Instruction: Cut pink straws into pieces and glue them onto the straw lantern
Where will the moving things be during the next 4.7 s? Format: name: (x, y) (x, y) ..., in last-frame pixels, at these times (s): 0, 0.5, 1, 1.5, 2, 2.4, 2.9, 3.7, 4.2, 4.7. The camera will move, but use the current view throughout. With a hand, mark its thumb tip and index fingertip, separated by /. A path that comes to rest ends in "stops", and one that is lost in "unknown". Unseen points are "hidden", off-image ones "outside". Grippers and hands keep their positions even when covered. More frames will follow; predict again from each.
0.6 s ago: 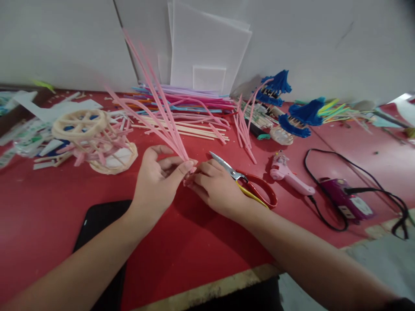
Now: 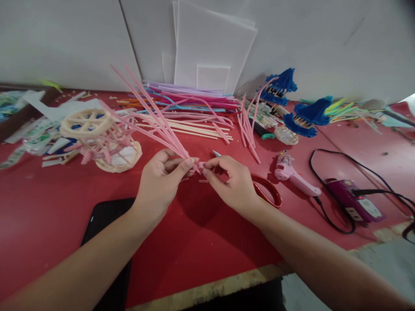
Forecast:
bunch of long pink straws: (159, 125) (156, 125) (159, 127) (163, 125) (169, 117) (174, 129) (174, 121) (163, 123) (167, 110) (173, 128)
left hand: (197, 158)/(186, 159) (195, 157)/(185, 159) (196, 160)/(187, 161) (201, 164)/(191, 162) (204, 168)/(194, 165) (203, 164)/(190, 162) (204, 169)/(193, 161) (204, 165)/(197, 151) (200, 168)/(194, 166) (202, 166)/(202, 162)
right hand: (206, 170)/(203, 172) (208, 178)/(206, 180) (205, 180)/(201, 183) (207, 170)/(206, 174) (206, 174)/(202, 177) (209, 174)/(198, 173) (206, 176)/(199, 177) (204, 171)/(201, 178) (201, 172)/(205, 187) (206, 176)/(206, 179)

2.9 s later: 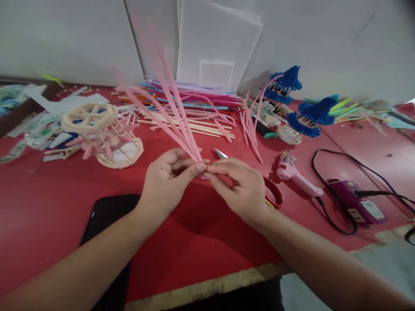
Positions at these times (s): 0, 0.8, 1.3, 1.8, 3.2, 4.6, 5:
bunch of long pink straws: (176, 117) (165, 118) (170, 105) (175, 124) (179, 114) (220, 150) (221, 152)
red and yellow handled scissors: (267, 186) (267, 186) (267, 186) (267, 186) (267, 186) (275, 208) (272, 209)
left hand: (206, 167)/(195, 159) (206, 162)/(200, 147) (202, 165)/(196, 163) (204, 163)/(204, 160) (206, 165)/(208, 154) (216, 195)/(227, 185) (218, 199)/(226, 189)
right hand: (208, 174)/(201, 175) (207, 168)/(202, 176) (203, 169)/(207, 185) (208, 173)/(208, 177) (230, 171)/(225, 172) (263, 221)/(281, 214) (262, 225)/(281, 213)

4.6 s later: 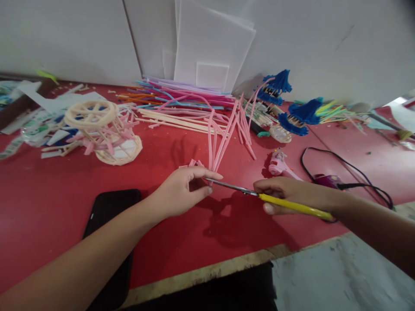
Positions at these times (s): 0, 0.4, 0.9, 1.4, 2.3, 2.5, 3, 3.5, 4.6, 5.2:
bunch of long pink straws: (217, 147) (218, 149) (219, 151) (221, 151) (196, 121) (181, 117) (176, 116) (179, 119) (201, 119) (231, 129)
red and yellow handled scissors: (266, 197) (263, 198) (265, 203) (263, 205) (255, 187) (241, 176) (243, 187) stops
left hand: (213, 189)/(223, 180) (215, 192)/(223, 184) (217, 198)/(223, 187) (215, 198)/(223, 188) (208, 174)/(208, 159) (202, 166)/(199, 150) (198, 162)/(194, 146) (199, 162)/(194, 149) (193, 152)/(203, 156) (209, 165)/(204, 167)
right hand: (256, 211)/(272, 204) (255, 215)/(272, 204) (259, 222)/(275, 208) (254, 227)/(279, 212) (246, 198)/(262, 196) (245, 188)/(250, 189) (214, 171)/(209, 165) (197, 169)/(195, 163) (209, 159)/(204, 160) (206, 159)/(211, 170)

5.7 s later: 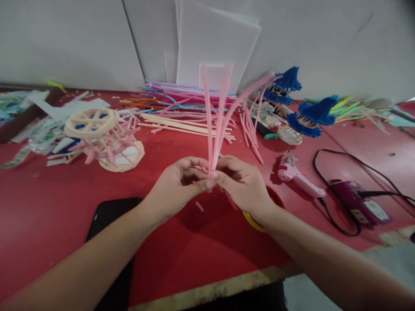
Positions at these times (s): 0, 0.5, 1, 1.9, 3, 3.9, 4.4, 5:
bunch of long pink straws: (219, 125) (165, 123) (177, 127) (170, 133) (173, 128) (174, 130) (177, 127) (190, 122)
short pink straw piece: (199, 206) (199, 206) (199, 206) (199, 206) (216, 169) (204, 173) (202, 172) (206, 175)
left hand: (217, 181)/(208, 167) (208, 167)/(200, 167) (208, 166)/(195, 163) (209, 165)/(198, 157) (208, 165)/(188, 163) (209, 163)/(189, 161) (211, 170)/(192, 167) (211, 172)/(210, 165)
right hand: (209, 171)/(211, 174) (206, 174)/(204, 180) (205, 175)/(204, 185) (204, 178)/(201, 183) (217, 172)/(219, 176) (207, 176)/(207, 178) (205, 179)/(201, 186) (210, 177)/(210, 186)

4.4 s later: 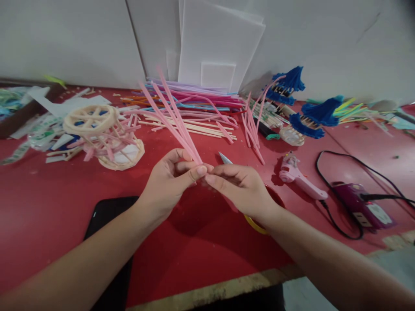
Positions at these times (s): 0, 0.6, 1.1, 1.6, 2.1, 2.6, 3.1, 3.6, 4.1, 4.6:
bunch of long pink straws: (178, 125) (192, 121) (195, 130) (193, 131) (191, 133) (194, 129) (195, 129) (195, 131) (202, 128) (217, 141)
red and yellow handled scissors: (263, 192) (263, 192) (263, 192) (263, 192) (263, 192) (263, 192) (263, 192) (263, 192) (257, 181) hidden
short pink straw piece: (202, 172) (207, 175) (207, 174) (205, 174) (205, 174) (206, 170) (204, 168) (201, 170) (205, 169) (213, 180)
left hand: (212, 169)/(192, 166) (212, 172)/(211, 165) (212, 171)/(208, 160) (209, 169)/(205, 160) (209, 170)/(204, 162) (212, 172)/(206, 163) (211, 171)/(209, 161) (210, 171)/(207, 159) (211, 175)/(211, 160) (220, 186)/(222, 174)
right hand: (205, 179)/(201, 186) (211, 177)/(210, 186) (208, 178)/(215, 178) (205, 179)/(214, 177) (211, 179)/(206, 182) (211, 177)/(213, 179) (208, 179)/(209, 179) (220, 173)/(220, 172) (263, 189)/(269, 186) unknown

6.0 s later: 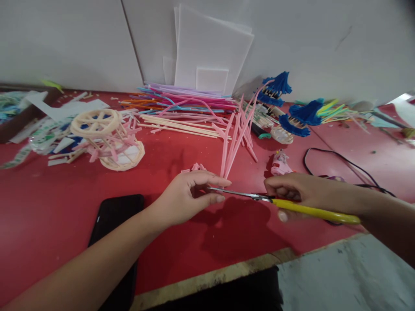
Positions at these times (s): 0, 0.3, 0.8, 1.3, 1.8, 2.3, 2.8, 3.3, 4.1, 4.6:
bunch of long pink straws: (229, 149) (228, 148) (227, 145) (229, 145) (195, 129) (190, 129) (196, 132) (193, 131) (193, 131) (225, 138)
red and yellow handled scissors: (275, 201) (272, 201) (267, 202) (267, 203) (245, 178) (248, 186) stops
short pink straw piece: (220, 189) (219, 189) (218, 186) (218, 187) (201, 165) (197, 164) (203, 167) (202, 169) (203, 192) (203, 192)
left hand: (225, 199)/(231, 186) (225, 198)/(231, 185) (222, 195)/(228, 182) (222, 193)/(227, 179) (208, 169)/(206, 155) (203, 166)/(202, 152) (208, 170)/(206, 155) (206, 169)/(204, 155) (200, 168)/(201, 157) (205, 183)/(221, 175)
right hand: (272, 223)/(284, 205) (269, 222)/(281, 207) (256, 220)/(280, 210) (254, 212)/(281, 209) (249, 188)/(254, 185) (200, 176)/(197, 162) (205, 177)/(201, 169) (207, 175)/(205, 174) (213, 184)/(211, 187) (219, 163)/(207, 168)

